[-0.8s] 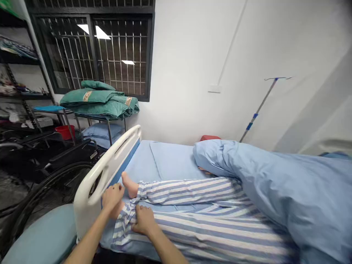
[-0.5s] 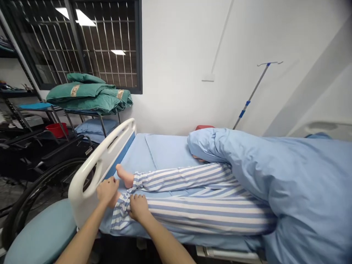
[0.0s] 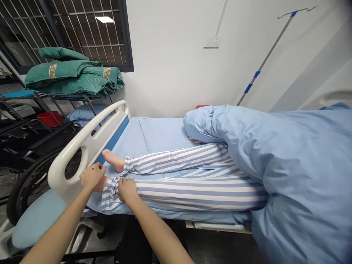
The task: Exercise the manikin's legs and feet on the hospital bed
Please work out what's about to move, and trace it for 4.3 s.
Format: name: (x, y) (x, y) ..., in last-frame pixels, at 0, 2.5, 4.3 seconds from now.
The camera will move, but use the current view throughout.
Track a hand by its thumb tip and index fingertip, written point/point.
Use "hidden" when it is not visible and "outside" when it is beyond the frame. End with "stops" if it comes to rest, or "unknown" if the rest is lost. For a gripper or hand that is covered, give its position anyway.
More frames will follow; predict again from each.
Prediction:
manikin leg in striped pajamas: (177, 194) (176, 193) (166, 194)
left hand: (104, 166)/(102, 169) (123, 206)/(125, 204) unknown
right hand: (120, 193)/(122, 180) (120, 194)/(122, 179) (114, 201)/(119, 183)

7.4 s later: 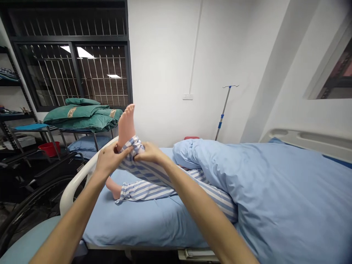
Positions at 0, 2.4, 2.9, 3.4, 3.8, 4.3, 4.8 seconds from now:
manikin leg in striped pajamas: (168, 175) hidden (183, 185) stops
manikin leg in striped pajamas: (151, 191) (151, 191) (151, 191) (151, 191) (151, 191) (158, 186) (160, 172)
right hand: (134, 159)/(137, 152) (150, 198)/(150, 196) (162, 200)/(163, 204) (163, 200)/(164, 203) (163, 200)/(163, 202) (163, 197)/(162, 197) (161, 188)/(160, 186)

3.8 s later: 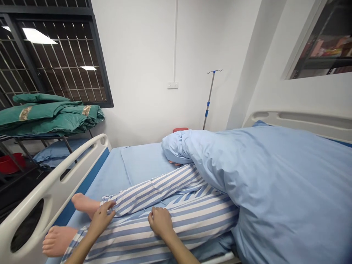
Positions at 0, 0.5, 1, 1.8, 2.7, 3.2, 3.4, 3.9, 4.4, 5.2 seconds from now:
manikin leg in striped pajamas: (147, 193) (147, 191) (147, 175) (161, 156) (150, 174) (150, 167) (160, 158) (160, 158) (153, 163) (152, 167)
left hand: (113, 210)/(116, 203) (108, 208)/(112, 196) (108, 184)/(112, 175) (142, 191)/(139, 185) (106, 184)/(110, 175) unknown
right hand: (152, 213)/(153, 215) (152, 209)/(151, 207) (150, 197)/(148, 193) (160, 172)/(161, 164) (150, 197)/(150, 188) (153, 183)/(153, 174) (163, 172)/(163, 163) (165, 173)/(165, 163) (163, 176)/(161, 170) (157, 180)/(154, 177)

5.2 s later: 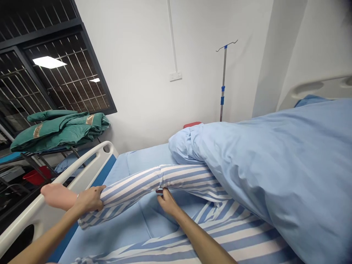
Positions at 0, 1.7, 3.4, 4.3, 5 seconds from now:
manikin leg in striped pajamas: (151, 180) (150, 186) (151, 188) (151, 190) (150, 198)
left hand: (99, 206)/(106, 190) (98, 210)/(105, 194) (103, 203)/(108, 193) (113, 212)/(114, 202) (107, 216)/(111, 205)
right hand: (160, 196)/(157, 191) (156, 204)/(155, 196) (153, 211)/(154, 198) (155, 210)/(156, 199) (160, 221)/(161, 222)

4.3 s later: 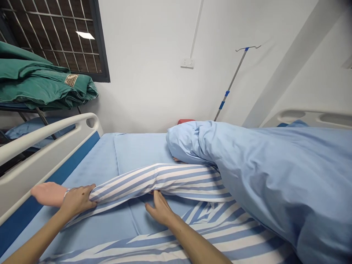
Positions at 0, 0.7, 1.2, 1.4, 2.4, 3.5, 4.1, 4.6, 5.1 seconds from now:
manikin leg in striped pajamas: (159, 251) (159, 251) (159, 251) (149, 258) (139, 256) (134, 253) (130, 258) outside outside
manikin leg in striped pajamas: (146, 180) (143, 190) (134, 201) stops
left hand: (92, 200)/(94, 188) (82, 205)/(89, 191) outside/(92, 236) outside/(81, 262) outside/(72, 258) outside/(69, 259) outside/(67, 260) outside/(66, 258) outside/(67, 259)
right hand: (148, 204)/(149, 191) (151, 216)/(153, 217) unknown

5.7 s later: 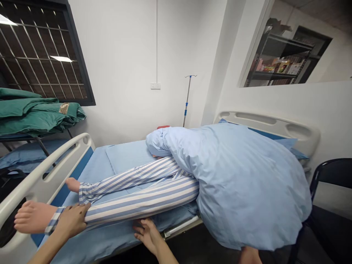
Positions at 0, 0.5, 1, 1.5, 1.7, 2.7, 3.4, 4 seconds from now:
manikin leg in striped pajamas: (132, 205) (135, 202) (144, 186) (133, 195) (129, 202) (144, 190) (131, 206) (141, 190)
left hand: (80, 219)/(91, 206) (88, 223)/(96, 207) (118, 215)/(120, 206) (87, 210)/(97, 193) (77, 215)/(92, 198) (113, 219)/(117, 206) (80, 223)/(95, 204) (105, 213)/(110, 197)
right hand: (144, 222)/(142, 218) (152, 211)/(150, 210) (155, 199)/(159, 198) (152, 206)/(151, 205) (147, 211)/(145, 209) (154, 202)/(156, 200) (147, 214)/(146, 214) (157, 198)/(155, 195)

